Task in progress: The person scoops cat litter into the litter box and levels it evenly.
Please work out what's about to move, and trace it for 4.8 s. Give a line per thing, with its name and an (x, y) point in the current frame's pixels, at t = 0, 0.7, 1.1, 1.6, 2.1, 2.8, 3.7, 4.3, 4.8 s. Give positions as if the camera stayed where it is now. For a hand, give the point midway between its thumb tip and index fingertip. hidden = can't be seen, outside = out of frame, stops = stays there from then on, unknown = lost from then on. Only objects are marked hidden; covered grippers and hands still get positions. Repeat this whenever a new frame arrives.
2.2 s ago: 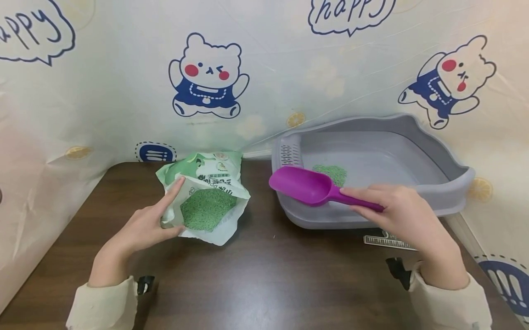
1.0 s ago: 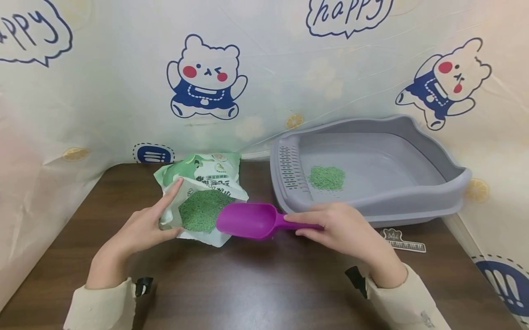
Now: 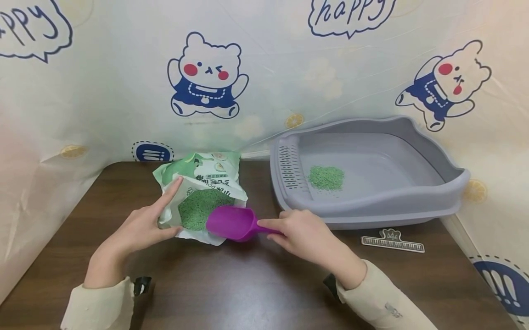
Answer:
purple plastic scoop: (242, 225) (236, 227) (234, 227) (227, 223) (222, 221) (217, 216) (210, 211) (212, 212) (214, 215)
right hand: (254, 231) (246, 232) (242, 231) (234, 226) (230, 224) (224, 220) (213, 216) (216, 218) (220, 222)

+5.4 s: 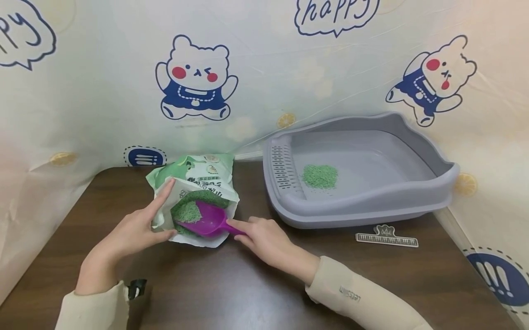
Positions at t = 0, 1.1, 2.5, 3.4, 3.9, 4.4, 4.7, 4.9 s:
purple plastic scoop: (212, 221) (218, 220) (236, 217) (270, 198) (282, 189) (301, 177) (316, 170) (322, 167)
right hand: (222, 231) (235, 234) (259, 232) (292, 216) (302, 208) (319, 199) (335, 194) (341, 191)

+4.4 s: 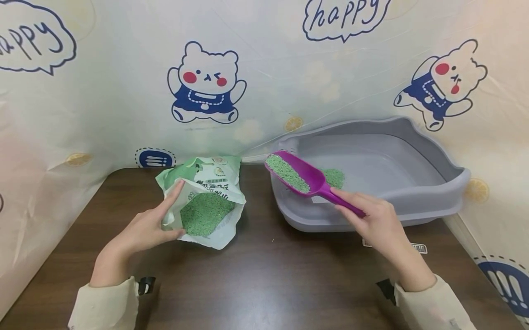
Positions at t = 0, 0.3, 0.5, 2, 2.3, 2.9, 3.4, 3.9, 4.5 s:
purple plastic scoop: (308, 180) (322, 173) (329, 170) (364, 156) (366, 156) (364, 165) (371, 167) (373, 172) (377, 171)
right hand: (325, 201) (341, 197) (347, 194) (380, 167) (380, 167) (376, 170) (383, 171) (385, 173) (389, 171)

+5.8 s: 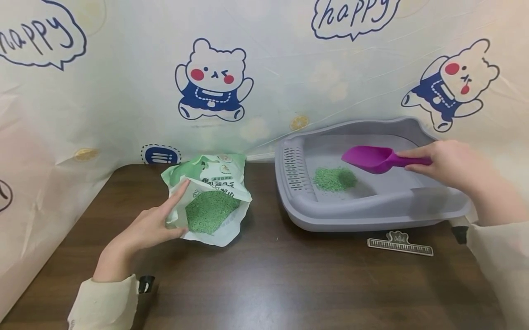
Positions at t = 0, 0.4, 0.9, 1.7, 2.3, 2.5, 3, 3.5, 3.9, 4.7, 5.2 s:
purple plastic scoop: (379, 159) (361, 152) (329, 156) (297, 174) (289, 199) (286, 213) (285, 232) (289, 240) (288, 242) (293, 241) (296, 242)
left hand: (179, 206) (179, 206) (180, 205) (179, 205) (178, 206) (178, 206) (178, 206) (178, 206) (178, 206) (176, 207) (172, 222)
right hand: (394, 164) (379, 162) (348, 169) (319, 188) (313, 212) (312, 222) (310, 239) (312, 246) (311, 246) (317, 247) (322, 248)

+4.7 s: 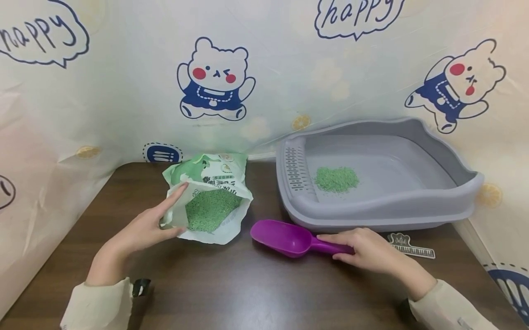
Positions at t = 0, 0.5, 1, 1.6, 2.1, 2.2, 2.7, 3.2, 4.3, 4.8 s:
left hand: (177, 206) (173, 221) (170, 228) (156, 231) (153, 230) (152, 230) (149, 232) (148, 230) (129, 230) (131, 225)
right hand: (317, 248) (322, 249) (316, 241) (272, 205) (248, 201) (246, 200) (244, 198) stops

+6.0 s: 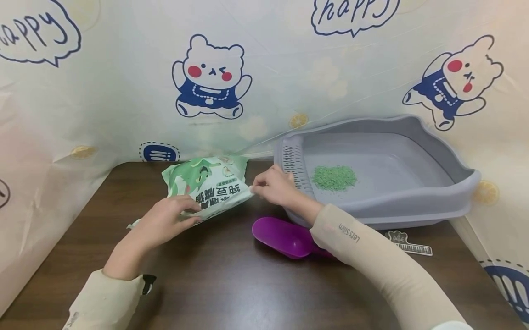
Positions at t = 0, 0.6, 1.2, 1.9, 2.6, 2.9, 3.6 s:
left hand: (192, 218) (188, 215) (183, 217) (223, 209) (210, 212) (193, 217) (162, 226)

